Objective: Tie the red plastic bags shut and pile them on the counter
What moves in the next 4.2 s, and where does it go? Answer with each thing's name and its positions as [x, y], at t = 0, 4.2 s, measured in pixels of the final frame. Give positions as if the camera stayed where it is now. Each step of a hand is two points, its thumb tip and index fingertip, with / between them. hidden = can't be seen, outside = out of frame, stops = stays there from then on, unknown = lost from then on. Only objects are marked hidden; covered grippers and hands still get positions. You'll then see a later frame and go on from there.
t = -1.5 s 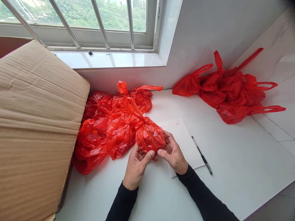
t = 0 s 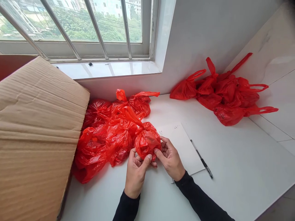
left hand: [152, 154]/[145, 150] [144, 153]/[138, 143]
right hand: [156, 149]/[157, 138] [178, 172]/[169, 170]

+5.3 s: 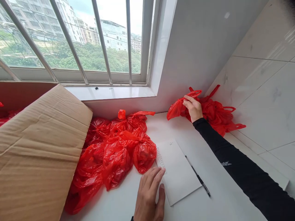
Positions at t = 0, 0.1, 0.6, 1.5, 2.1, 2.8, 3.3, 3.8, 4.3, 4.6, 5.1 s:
red plastic bag with long tied handles: [177, 109] [178, 111] [178, 195] [164, 200] [170, 215] [166, 198] [166, 195] [168, 204] [165, 203] [156, 200] [162, 197]
left hand: [160, 186]/[163, 169] [171, 196]/[175, 177] [139, 182]/[153, 169] [153, 192]/[148, 170] [159, 193]/[155, 176] [154, 186]/[147, 169] [157, 189]/[147, 165] [153, 184]/[154, 176] [154, 186]/[148, 169] [139, 181]/[138, 169] [153, 188]/[150, 177]
right hand: [185, 101]/[184, 96] [188, 103]/[188, 96] [192, 166]/[181, 161] [177, 172]/[164, 172] [167, 186]/[159, 175] [165, 180]/[160, 172] [167, 174]/[163, 168] [169, 178]/[162, 168] [168, 178]/[159, 165] [163, 197]/[155, 173] [165, 182]/[158, 174]

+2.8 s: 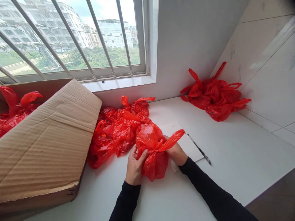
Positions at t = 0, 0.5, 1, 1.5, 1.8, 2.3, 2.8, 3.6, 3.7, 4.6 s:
red plastic bag with long tied handles: [153, 153] [154, 153] [154, 157] [153, 157] [145, 154] [149, 152] [147, 154] [151, 159] stops
left hand: [148, 150]/[144, 140] [150, 152]/[145, 138] [148, 150]/[150, 146] [148, 151]/[145, 141] [136, 147]/[137, 141] [147, 151]/[146, 146] [140, 148]/[142, 145] [151, 154]/[150, 152] [147, 153]/[149, 154] [151, 153]/[149, 145]
right hand: [156, 146]/[154, 142] [159, 142]/[157, 139] [159, 143]/[155, 138] [159, 143]/[154, 137] [154, 156]/[150, 142] [156, 147]/[153, 143] [151, 163]/[149, 151] [156, 148]/[151, 145] [156, 149]/[153, 142] [160, 146]/[158, 135]

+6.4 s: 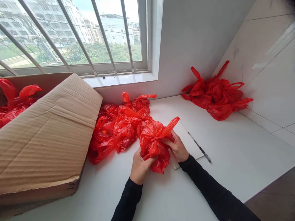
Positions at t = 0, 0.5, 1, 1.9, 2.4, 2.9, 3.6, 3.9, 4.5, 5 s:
red plastic bag with long tied handles: [154, 146] [151, 143] [149, 146] [149, 149] [147, 149] [146, 144] [145, 144] [148, 145] [148, 144] [144, 141]
left hand: [158, 154]/[154, 147] [149, 150]/[149, 144] [148, 146]/[147, 142] [150, 147]/[149, 145] [143, 145]/[142, 140] [154, 150]/[148, 139] [148, 147]/[144, 139] [152, 149]/[148, 142] [152, 153]/[147, 143] [152, 151]/[146, 139]
right hand: [162, 138]/[162, 132] [156, 149]/[156, 131] [154, 152]/[154, 132] [156, 144]/[154, 137] [157, 143]/[154, 137] [158, 143]/[157, 140] [155, 146]/[153, 144] [156, 146]/[155, 139] [157, 143]/[155, 136] [154, 148]/[154, 134]

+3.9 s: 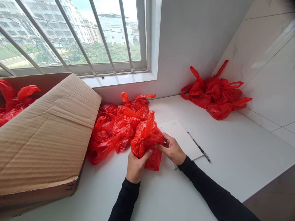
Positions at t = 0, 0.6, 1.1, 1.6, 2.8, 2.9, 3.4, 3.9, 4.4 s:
red plastic bag with long tied handles: [147, 145] [147, 144] [143, 141] [144, 142] [144, 139] [146, 140] [147, 137] [145, 139] [143, 140]
left hand: [151, 149]/[147, 142] [151, 153]/[146, 143] [151, 151]/[145, 139] [151, 149]/[146, 139] [148, 150]/[145, 144] [152, 156]/[149, 147] [148, 147]/[149, 141] [153, 150]/[149, 140] [149, 148]/[146, 142]
right hand: [155, 146]/[154, 139] [156, 143]/[154, 136] [153, 148]/[153, 134] [154, 147]/[153, 136] [152, 154]/[153, 133] [154, 148]/[155, 132] [156, 144]/[155, 134] [153, 149]/[154, 137] [155, 144]/[153, 140]

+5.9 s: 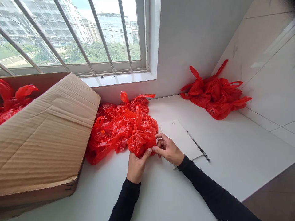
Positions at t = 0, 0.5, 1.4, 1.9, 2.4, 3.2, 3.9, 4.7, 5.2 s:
red plastic bag with long tied handles: [142, 139] [149, 141] [147, 139] [135, 157] [77, 220] [100, 188] hidden hidden [100, 182]
small knotted red plastic bag: [219, 110] [219, 110] [219, 110] [219, 110] [219, 110] [219, 110] [219, 110] [218, 107] [157, 143]
left hand: [152, 148]/[150, 141] [155, 152]/[151, 146] [155, 152]/[151, 146] [138, 169]/[140, 172] [79, 220]/outside [108, 189]/[93, 177] unknown
right hand: [153, 148]/[154, 140] [161, 135]/[155, 132] [156, 145]/[155, 131] [153, 154]/[149, 140] [149, 161]/[144, 151] [150, 157]/[144, 150] [192, 118]/[189, 114] [221, 104]/[220, 105] [172, 136]/[168, 140]

